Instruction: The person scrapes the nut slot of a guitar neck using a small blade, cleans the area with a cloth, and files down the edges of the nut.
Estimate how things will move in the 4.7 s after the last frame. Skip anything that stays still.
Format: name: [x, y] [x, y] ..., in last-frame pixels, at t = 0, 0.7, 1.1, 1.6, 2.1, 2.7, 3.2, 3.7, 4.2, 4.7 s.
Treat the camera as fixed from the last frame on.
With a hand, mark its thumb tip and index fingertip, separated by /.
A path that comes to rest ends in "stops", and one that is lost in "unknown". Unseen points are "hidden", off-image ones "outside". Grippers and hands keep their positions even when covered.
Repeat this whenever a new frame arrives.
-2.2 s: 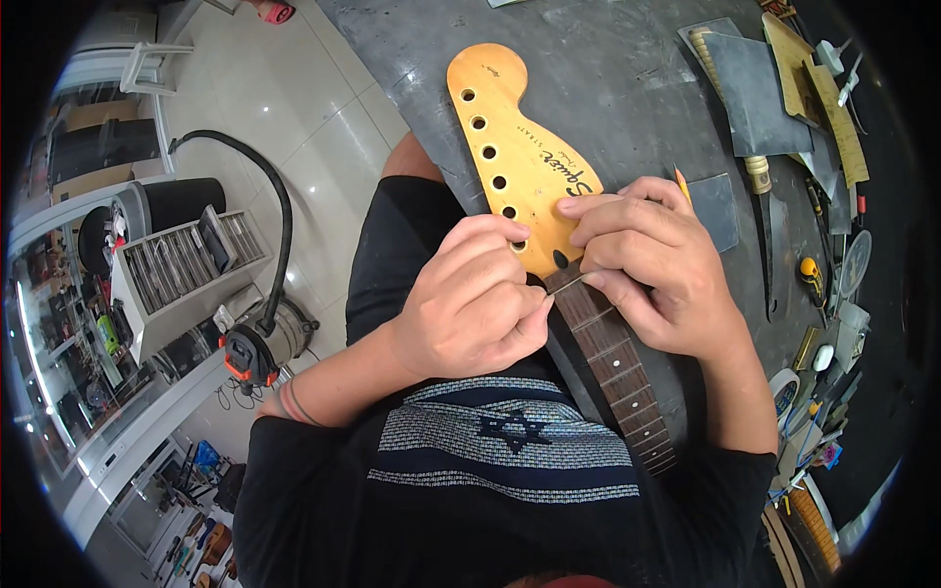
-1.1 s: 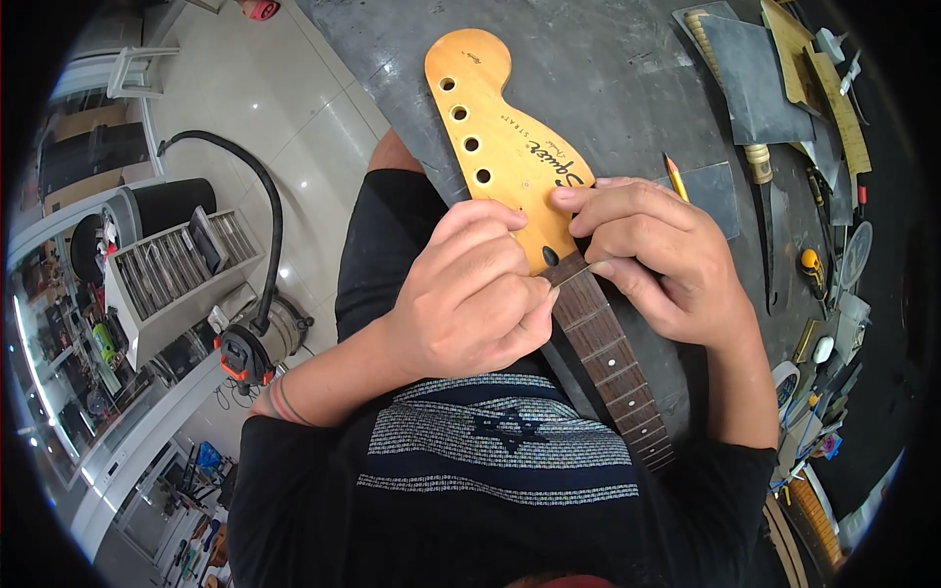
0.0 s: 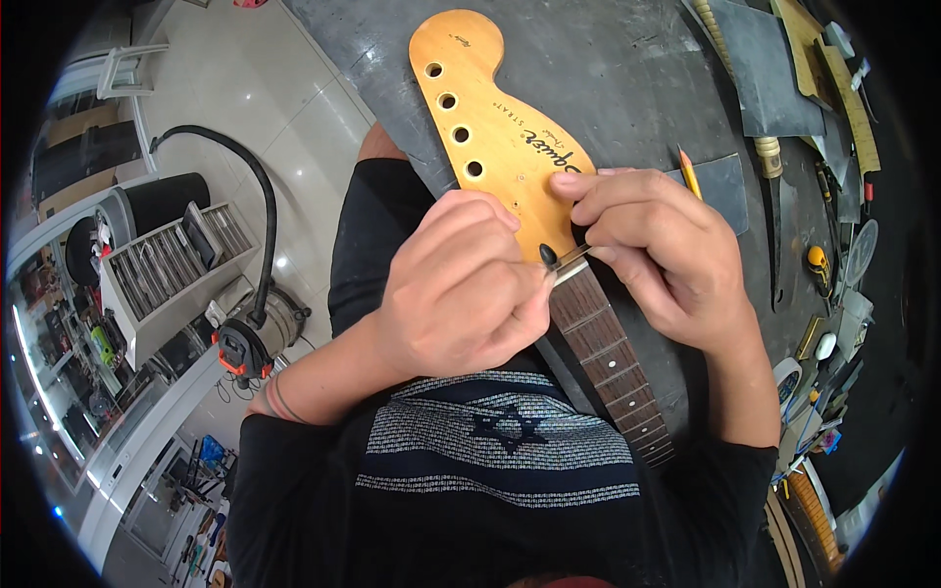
Squier guitar neck: [579, 294] [544, 280] [543, 281] [547, 280] [550, 283] [590, 307] [626, 285] [596, 284] [606, 291] [606, 291]
snap-off steel knife blade: [570, 259] [499, 109] [508, 123] [509, 143] [518, 142] [395, 125] [359, 113] [637, 62] [653, 70] [653, 70]
left hand: [535, 268]/[536, 274] [426, 141]/[444, 138] [414, 148]/[428, 146] [412, 160]/[424, 154] [428, 159]/[432, 158] [349, 185]/[380, 181] [336, 180]/[378, 164] [619, 9]/[639, 3] [540, 264]/[592, 281] [487, 261]/[515, 259]
right hand: [596, 242]/[595, 231] [564, 330]/[553, 309] [617, 308]/[599, 273] [556, 351]/[553, 328] [554, 346]/[528, 327] [564, 335]/[618, 270] [601, 319]/[653, 251] [563, 312]/[620, 262] [867, 174]/[864, 170] unknown

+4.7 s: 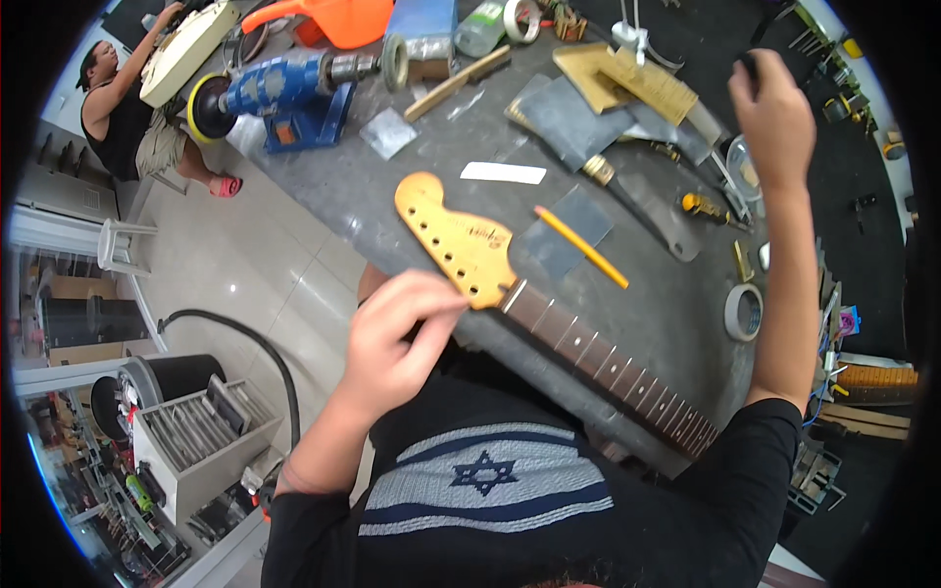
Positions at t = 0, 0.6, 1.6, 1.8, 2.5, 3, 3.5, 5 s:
Squier guitar neck: [532, 310] [538, 305] [541, 306] [541, 306] [558, 296] [554, 288] stops
black brush with red collar and green tape: [750, 71] [445, 211] [405, 372] [450, 388] [569, 276] [577, 235] [582, 227] [567, 268]
left hand: [448, 311]/[459, 300] [509, 267]/[513, 245] [489, 341]/[485, 335] [500, 362]/[502, 357] [517, 286]/[519, 278] [538, 258]/[515, 263] [541, 256]/[533, 249] [511, 259]/[538, 247]
right hand: [737, 62]/[746, 58] [536, 339]/[563, 285] [542, 337]/[564, 290] [541, 337]/[562, 288] [563, 315]/[573, 276] [563, 306]/[573, 277] [572, 294]/[578, 274] [574, 297]/[576, 272]

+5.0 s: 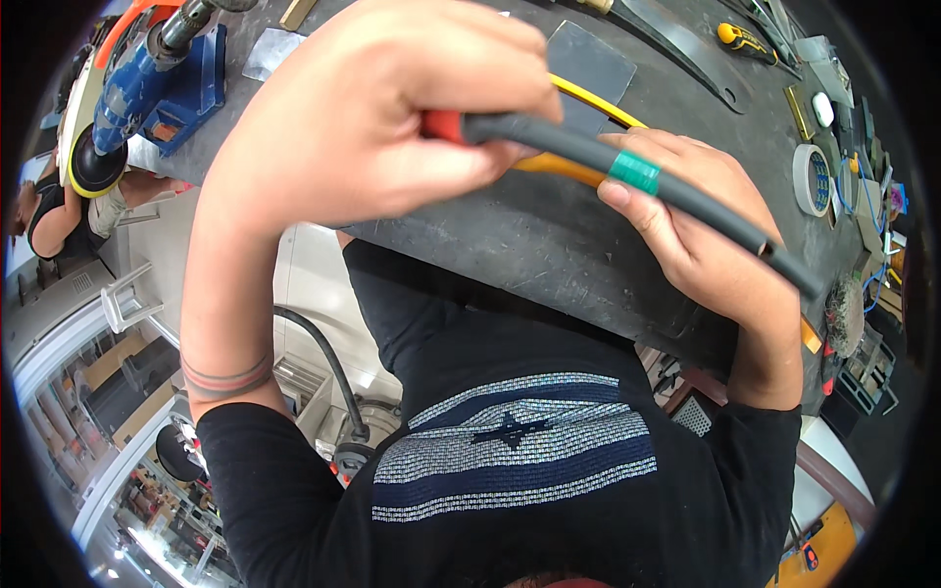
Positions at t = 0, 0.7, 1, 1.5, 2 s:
Squier guitar neck: [576, 172] [585, 172] [582, 170] [547, 218] [544, 228]
black brush with red collar and green tape: [588, 151] [574, 259] [574, 226] [221, 212] [352, 225]
left hand: [489, 159]/[528, 127] [490, 214]/[550, 145] [500, 192]/[547, 116] [349, 190]/[356, 153] [453, 205]/[444, 173]
right hand: [606, 188]/[598, 147] [604, 200]/[598, 159] [604, 204]/[599, 160] [571, 264]/[586, 201] [580, 277]/[599, 220]

